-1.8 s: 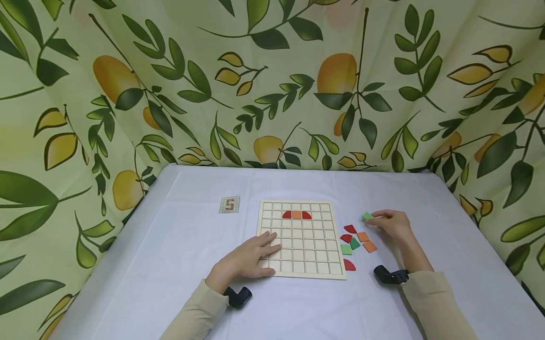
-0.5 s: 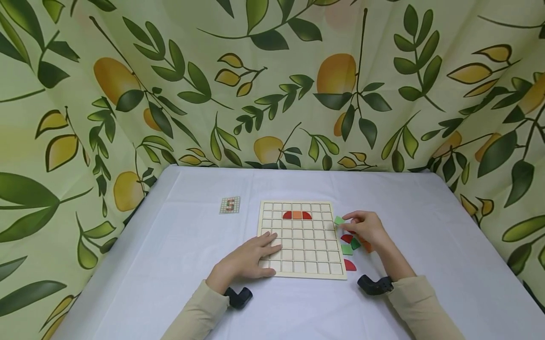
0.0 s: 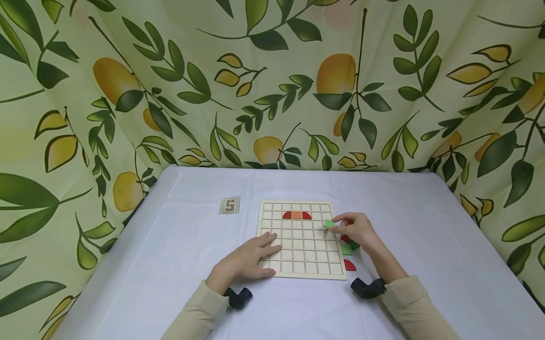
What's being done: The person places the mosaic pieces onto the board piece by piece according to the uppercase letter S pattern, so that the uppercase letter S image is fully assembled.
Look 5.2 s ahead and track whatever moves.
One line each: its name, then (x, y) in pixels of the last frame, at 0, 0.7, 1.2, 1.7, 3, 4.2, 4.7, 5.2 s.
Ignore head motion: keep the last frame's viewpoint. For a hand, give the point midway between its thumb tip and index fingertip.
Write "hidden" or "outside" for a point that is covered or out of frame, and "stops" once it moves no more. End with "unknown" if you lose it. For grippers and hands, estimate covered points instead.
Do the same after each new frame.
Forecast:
light green square tile: (329, 224) (319, 223) (310, 224) (304, 224) (290, 223) stops
right hand: (335, 226) (325, 226) (315, 226) (308, 227) (294, 224) stops

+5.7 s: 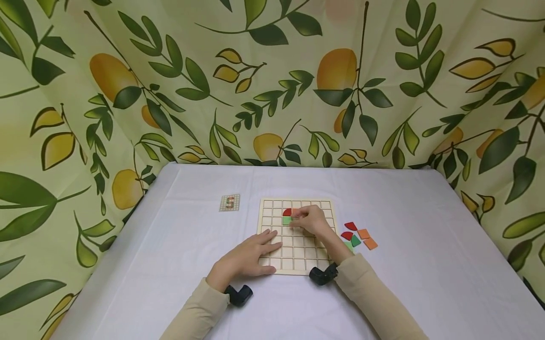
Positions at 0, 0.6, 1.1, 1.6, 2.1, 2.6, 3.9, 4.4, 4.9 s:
right hand: (293, 223) (300, 224) (308, 227) (323, 232) (339, 240) (355, 242) (364, 244) stops

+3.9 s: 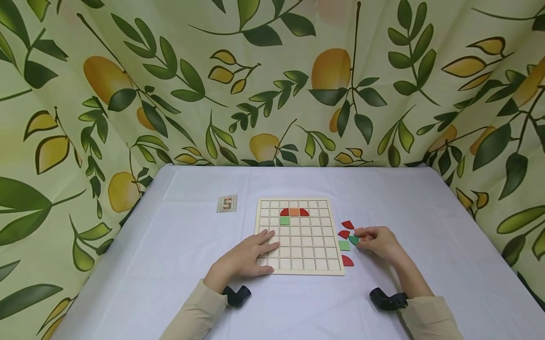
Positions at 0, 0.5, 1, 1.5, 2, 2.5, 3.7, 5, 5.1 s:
dark green quarter-circle tile: (353, 240) (354, 240) (353, 239) (347, 236) (337, 233) (326, 231) (304, 230) (287, 230) (287, 230)
right hand: (361, 242) (363, 245) (361, 243) (353, 240) (344, 237) (332, 235) (309, 233) (292, 233) (291, 233)

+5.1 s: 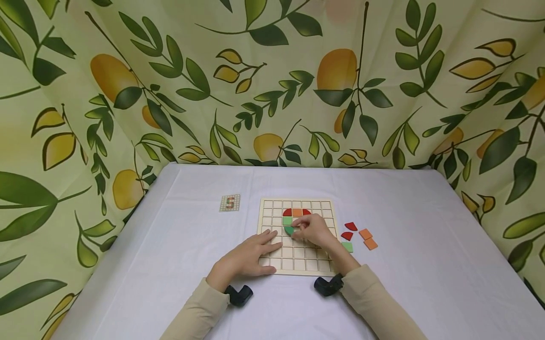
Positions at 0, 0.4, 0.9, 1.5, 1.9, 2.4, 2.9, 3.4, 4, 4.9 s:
right hand: (294, 234) (292, 233) (292, 232) (293, 232) (294, 232) (299, 234) (309, 237) (320, 238) (339, 236) (363, 235)

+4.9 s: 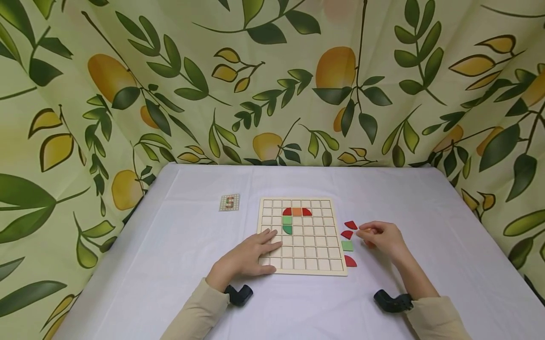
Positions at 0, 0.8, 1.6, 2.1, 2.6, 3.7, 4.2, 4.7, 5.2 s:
orange square tile: (366, 231) (364, 232) (360, 234) (359, 234) (359, 233) (350, 231) (341, 231) (332, 231) (322, 231)
right hand: (362, 234) (373, 235) (365, 237) (366, 237) (366, 237) (357, 236) (347, 235) (338, 235) (328, 235)

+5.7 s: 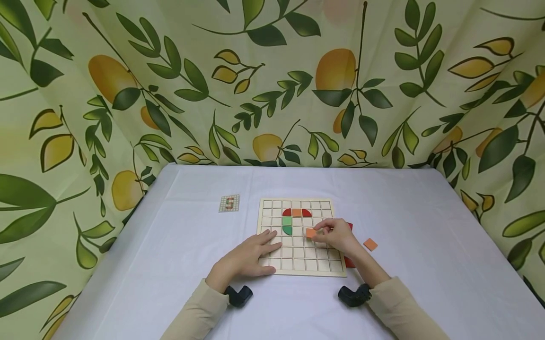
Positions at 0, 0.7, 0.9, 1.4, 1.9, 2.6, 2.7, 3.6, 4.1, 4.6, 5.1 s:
orange square tile: (311, 233) (304, 232) (303, 231) (299, 230) stops
right hand: (316, 237) (308, 236) (308, 235) (305, 233) (303, 233) (303, 233) (303, 233) (311, 235) (320, 237) (327, 237) (336, 236)

